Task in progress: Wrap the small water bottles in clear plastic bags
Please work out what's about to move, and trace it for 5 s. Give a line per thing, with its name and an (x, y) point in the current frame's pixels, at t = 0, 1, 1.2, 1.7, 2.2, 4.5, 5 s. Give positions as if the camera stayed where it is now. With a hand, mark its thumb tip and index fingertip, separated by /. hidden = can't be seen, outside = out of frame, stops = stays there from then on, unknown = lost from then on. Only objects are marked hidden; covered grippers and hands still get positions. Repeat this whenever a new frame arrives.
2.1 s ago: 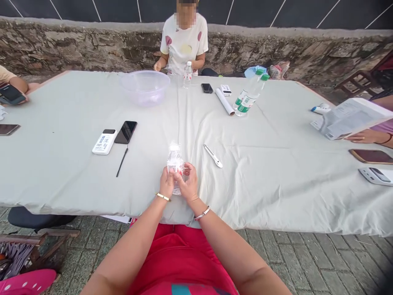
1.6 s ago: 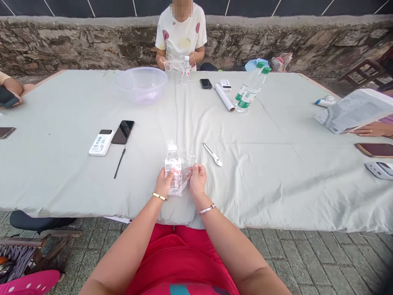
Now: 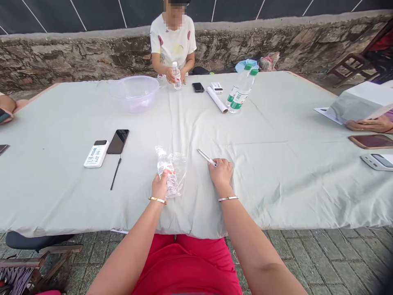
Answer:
clear plastic wrap: (174, 175) (176, 179) (180, 180) (177, 184) (185, 180) (177, 183) (178, 181)
left hand: (167, 169)/(169, 174) (163, 166)/(167, 166) (165, 168)/(168, 167) (157, 166)/(170, 165) (163, 167)/(171, 168) (172, 172)/(167, 169) (171, 170)/(169, 169)
right hand: (211, 162)/(213, 160) (192, 175)/(197, 183) (197, 174)/(201, 183) (177, 177)/(178, 172) (196, 160)/(196, 163) unknown

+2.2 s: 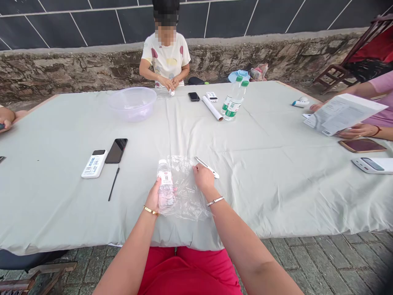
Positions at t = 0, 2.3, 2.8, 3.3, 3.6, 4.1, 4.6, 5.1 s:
small water bottle with red label: (165, 186) (170, 186) (170, 185) (167, 186) (164, 186) (156, 181) (165, 178) (179, 171)
clear plastic wrap: (184, 188) (176, 191) (176, 190) (173, 191) (172, 189) (168, 181) (172, 185) (164, 179)
left hand: (161, 176)/(169, 176) (170, 180)/(165, 178) (169, 178)/(167, 177) (159, 179)/(166, 176) (159, 178)/(165, 176) (149, 174)/(159, 172) (159, 175)/(160, 174) (144, 174)/(145, 182)

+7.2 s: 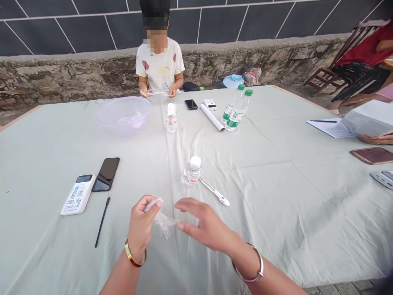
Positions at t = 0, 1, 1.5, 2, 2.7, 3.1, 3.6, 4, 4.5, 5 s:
small water bottle with red label: (192, 171) (177, 127) (166, 96) stops
small water bottle with red label: (171, 119) (171, 119) (171, 119) (171, 119) (171, 150) (166, 239) (167, 230) (156, 223) (165, 227) (181, 240)
clear plastic wrap: (160, 217) (151, 205) (129, 124) (127, 116) stops
clear plastic wrap: (171, 117) (171, 117) (171, 117) (171, 117) (172, 148) (166, 237) (168, 229) (157, 221) (165, 225) (183, 235)
white utility knife: (214, 191) (214, 191) (214, 191) (214, 191) (214, 191) (214, 191) (210, 188) (193, 228) (214, 184) (216, 187)
left hand: (160, 200)/(156, 203) (151, 186)/(147, 180) (120, 117)/(124, 117) (159, 171)/(160, 173) (160, 200)/(163, 203) (165, 226)/(176, 219) (164, 213)/(168, 208) (152, 205)/(158, 202) (156, 211)/(167, 210) (175, 221)/(174, 207)

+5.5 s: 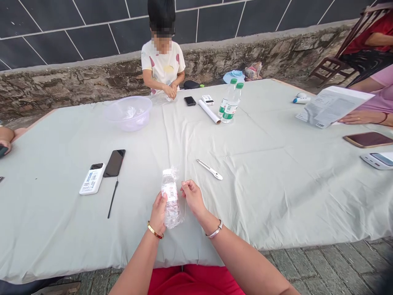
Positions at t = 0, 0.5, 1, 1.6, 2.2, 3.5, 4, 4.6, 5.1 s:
small water bottle with red label: (170, 198) (168, 198) (168, 197) (163, 193) (162, 186) (165, 191) (157, 192) (161, 188) (162, 183)
clear plastic wrap: (174, 197) (172, 198) (173, 196) (171, 188) (167, 186) (166, 179) (163, 185) (172, 186) (169, 185)
left hand: (166, 192)/(172, 190) (166, 193)/(169, 188) (163, 192)/(169, 190) (157, 189)/(165, 188) (159, 186)/(156, 183) (160, 187)/(169, 186) (151, 185)/(159, 186) (158, 181)/(165, 184) unknown
right hand: (182, 181)/(185, 189) (181, 177)/(182, 184) (184, 177)/(186, 182) (179, 186)/(181, 188) (174, 190)/(178, 198) (161, 202)/(171, 179) (173, 187)/(179, 175) (195, 179)/(196, 171) (159, 186)/(166, 178)

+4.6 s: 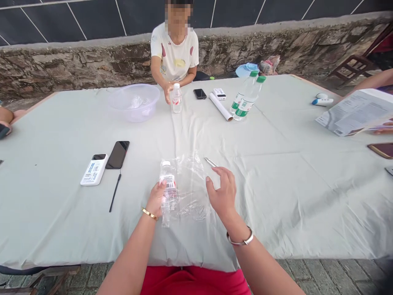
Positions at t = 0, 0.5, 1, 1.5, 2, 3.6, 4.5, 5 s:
small water bottle with red label: (168, 187) (168, 181) (177, 180) (204, 157) (204, 147) (204, 147) (201, 125) (181, 83)
clear plastic wrap: (183, 188) (179, 186) (176, 183) (165, 183) (157, 187) (163, 181) (158, 181) (159, 182)
right hand: (204, 179)/(205, 171) (164, 184)/(171, 175) (177, 180)/(177, 176) (193, 168)/(198, 160) (202, 156)/(211, 146) unknown

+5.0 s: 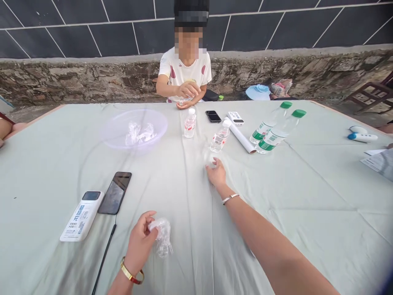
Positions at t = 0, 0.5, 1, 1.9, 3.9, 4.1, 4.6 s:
small water bottle with red label: (190, 124) (190, 124) (190, 124) (190, 124) hidden (174, 225) hidden
clear plastic wrap: (161, 235) (145, 132) stops
white utility knife: (241, 224) (241, 224) (241, 224) (241, 224) (235, 218) (226, 216) outside
left hand: (158, 223)/(156, 213) (126, 133)/(127, 135) (190, 235)/(193, 241) (190, 234)/(193, 238) unknown
right hand: (209, 163)/(216, 157) (196, 191)/(192, 182) (195, 191)/(192, 182) (195, 193)/(191, 189) (244, 237)/(247, 233) (239, 237)/(237, 235) outside

